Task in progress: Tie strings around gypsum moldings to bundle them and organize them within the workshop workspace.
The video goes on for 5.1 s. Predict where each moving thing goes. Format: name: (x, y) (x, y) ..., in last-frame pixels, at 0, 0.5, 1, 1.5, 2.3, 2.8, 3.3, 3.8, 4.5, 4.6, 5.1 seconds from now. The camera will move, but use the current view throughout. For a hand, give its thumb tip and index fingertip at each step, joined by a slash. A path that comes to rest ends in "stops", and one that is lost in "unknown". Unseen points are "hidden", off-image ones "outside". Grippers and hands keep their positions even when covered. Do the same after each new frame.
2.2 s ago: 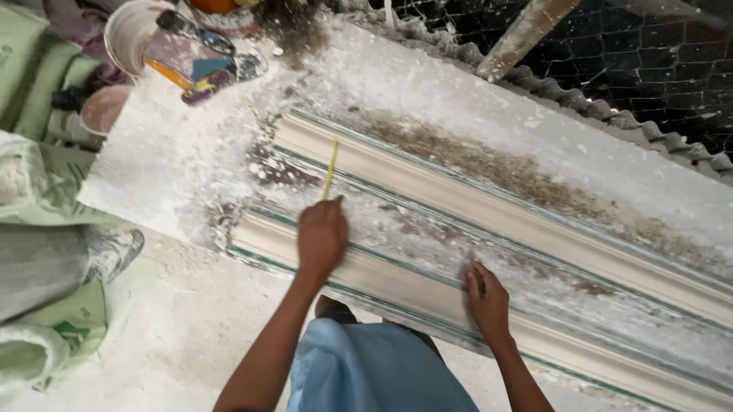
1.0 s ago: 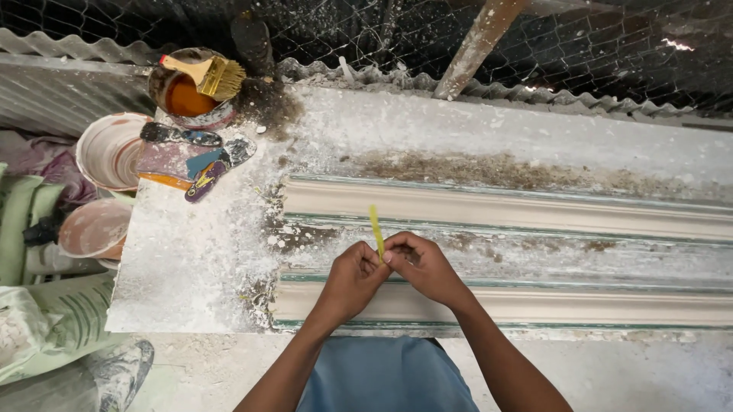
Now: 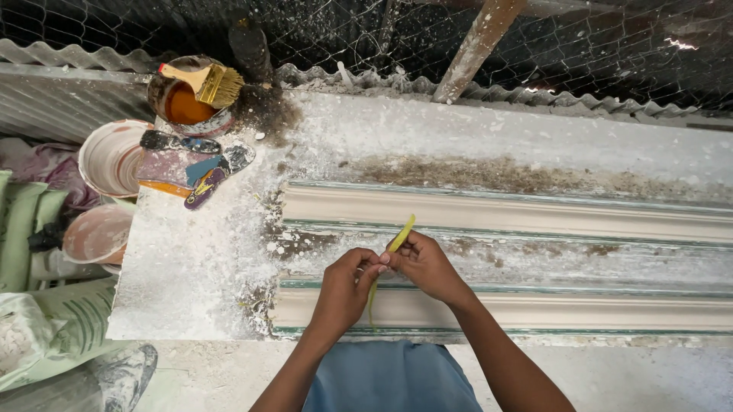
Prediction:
yellow plastic string: (384, 259) (388, 255) (383, 266) (388, 268) (386, 272) (382, 274) (541, 231) (384, 277) (388, 277) (387, 276) (376, 253)
yellow plastic string: hidden hidden hidden hidden hidden hidden (333, 243) (317, 227) stops
left hand: (383, 269)/(379, 266) (390, 263)/(382, 250) (386, 265)/(378, 262) (378, 249)/(376, 249) (378, 241)/(381, 241) (375, 243)/(373, 242) (319, 229)/(319, 232) (353, 235)/(357, 222) (375, 242)/(374, 244) (372, 242)/(373, 244) (356, 236)/(358, 237)
right hand: (385, 257)/(388, 256) (389, 247)/(382, 250) (383, 254)/(384, 253) (387, 253)/(390, 251) (390, 242)/(390, 246) (379, 241)/(383, 244) (587, 208)/(578, 209) (381, 245)/(383, 246) (382, 249)/(381, 243) (384, 243)/(384, 243) (376, 249)/(375, 248)

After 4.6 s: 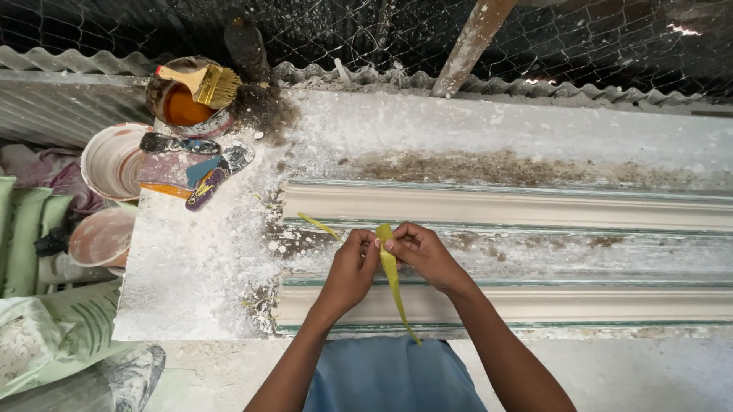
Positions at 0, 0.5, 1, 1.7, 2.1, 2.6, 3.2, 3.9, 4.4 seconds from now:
yellow plastic string: (392, 275) (381, 252) (495, 233) (391, 266) (395, 258) (390, 261) (385, 241) (540, 211) (421, 256)
yellow plastic string: hidden (360, 232) (332, 246) (317, 227) stops
left hand: (376, 241)/(377, 243) (360, 236)/(362, 236) (304, 237)/(305, 238) (380, 244)/(384, 233) (383, 241)/(385, 235) (382, 240)/(382, 235) (382, 239)/(382, 236) (301, 241)/(302, 238) (334, 268)/(323, 246)
right hand: (389, 242)/(388, 242) (380, 248)/(379, 247) (515, 185)/(516, 191) (389, 244)/(386, 237) (390, 239)/(389, 235) (389, 237)/(388, 237) (387, 240)/(388, 241) (576, 202)/(573, 206) (441, 226)/(441, 229)

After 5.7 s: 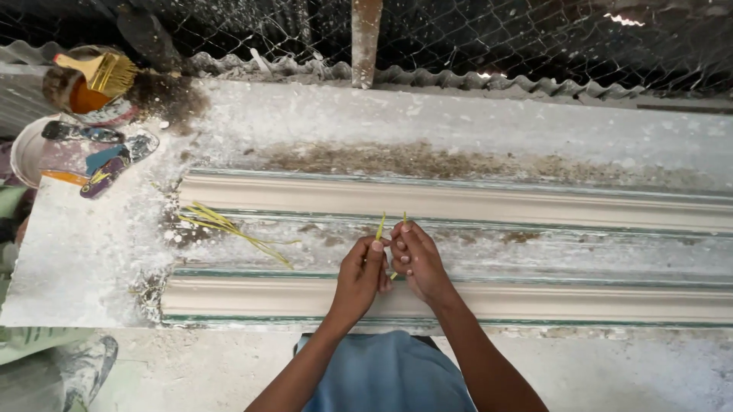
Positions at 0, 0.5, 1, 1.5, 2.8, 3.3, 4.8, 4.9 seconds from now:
yellow plastic string: (387, 250) (404, 219) (402, 215) (403, 247) (409, 212) (411, 239) (406, 225) (408, 230)
left hand: (374, 244)/(389, 245) (401, 227)/(411, 228) (390, 224)/(397, 227) (386, 229)/(382, 237) (418, 247)/(420, 241) (409, 247)/(418, 246) (403, 229)/(409, 230) (402, 230)/(412, 233)
right hand: (406, 226)/(393, 232) (411, 213)/(391, 216) (404, 207)/(387, 215) (394, 235)/(393, 251) (411, 234)/(411, 242) (410, 248)/(410, 254) (414, 221)/(410, 220) (415, 221)/(411, 221)

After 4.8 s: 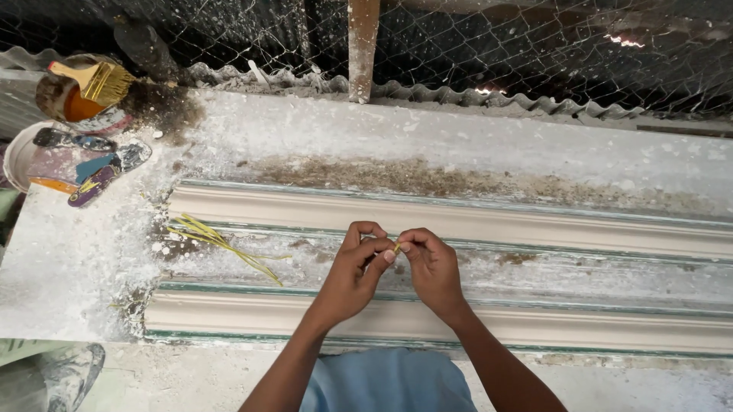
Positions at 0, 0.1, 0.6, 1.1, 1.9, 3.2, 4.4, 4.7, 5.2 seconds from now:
yellow plastic string: (396, 248) (397, 254) (405, 246) (414, 249) (420, 256) (399, 246) (380, 254) (402, 255) (408, 247)
left hand: (392, 253)/(399, 254) (391, 254)/(401, 258) (401, 249)/(407, 250) (416, 254)/(417, 258) (407, 266)/(414, 262) (395, 255)/(412, 249) (372, 236)/(363, 230) (389, 258)/(402, 267) (405, 258)/(408, 263)
right hand: (405, 244)/(401, 242) (406, 245)/(402, 244) (411, 254)/(407, 250) (421, 250)/(417, 252) (404, 262)/(404, 243) (423, 234)/(419, 231) (395, 272)/(404, 268) (416, 247)/(424, 246) (424, 243)/(429, 245)

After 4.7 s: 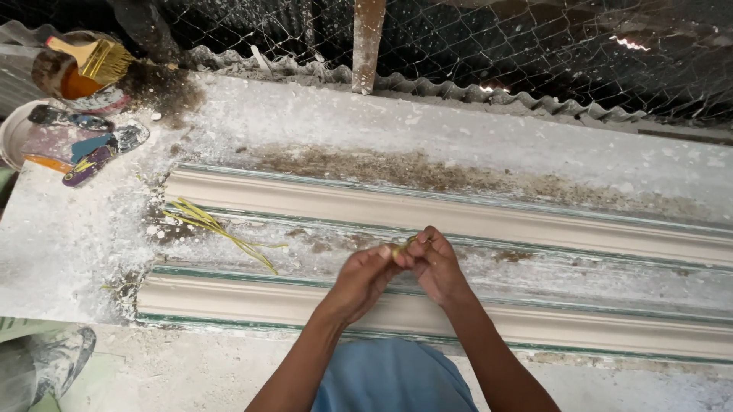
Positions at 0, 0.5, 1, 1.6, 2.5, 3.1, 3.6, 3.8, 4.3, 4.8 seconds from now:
yellow plastic string: (401, 248) (408, 238) (379, 243) (401, 237) (358, 248) (305, 268) (282, 266) (265, 273) (233, 237) (200, 214)
yellow plastic string: (198, 215) (198, 215) (198, 215) (198, 215) (198, 215) (198, 215) (198, 215) (198, 215) (198, 215) (213, 234)
left hand: (387, 250)/(400, 260) (403, 251)/(406, 256) (366, 230)/(362, 224) (404, 265)/(407, 272) (379, 270)/(377, 272) (320, 244)/(313, 239) (333, 267)/(340, 274) (319, 254)/(316, 258) (289, 265)/(282, 256) (254, 254)/(258, 253)
right hand: (415, 241)/(423, 241) (423, 237)/(428, 240) (394, 256)/(404, 254) (420, 235)/(424, 237) (398, 229)/(404, 231) (351, 273)/(355, 270) (366, 238)/(371, 239) (341, 251)/(347, 246) (313, 218)/(312, 220) (328, 197)/(337, 179)

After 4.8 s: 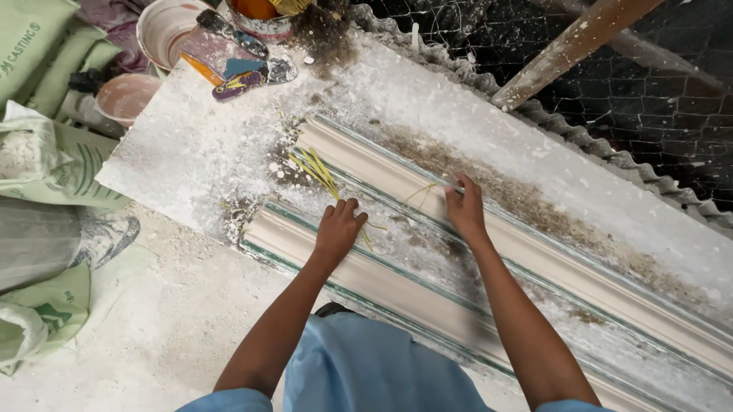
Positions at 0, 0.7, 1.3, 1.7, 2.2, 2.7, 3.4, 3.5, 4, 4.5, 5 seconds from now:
yellow plastic string: (329, 188) (368, 214) (354, 196) (361, 197) (361, 229) (391, 199) (391, 172) (383, 175) (380, 178) (380, 220) (377, 212)
left hand: (358, 219)/(361, 220) (373, 248)/(381, 247) (353, 204)/(358, 204) (357, 197)/(360, 194) (349, 201)/(371, 178) (354, 189)/(366, 188) (373, 208)/(380, 206) (377, 210)/(383, 207) (391, 226)/(393, 215) (384, 224)/(390, 226) (367, 194)/(378, 200)
right hand: (445, 189)/(457, 174) (372, 204)/(360, 204) (364, 178)/(342, 183) (367, 179)/(347, 181) (368, 198)/(360, 211) (436, 186)/(430, 167) (377, 191)/(367, 187) (378, 191)/(369, 186) (388, 203)/(382, 208) (393, 229)/(386, 234) (380, 206)/(376, 197)

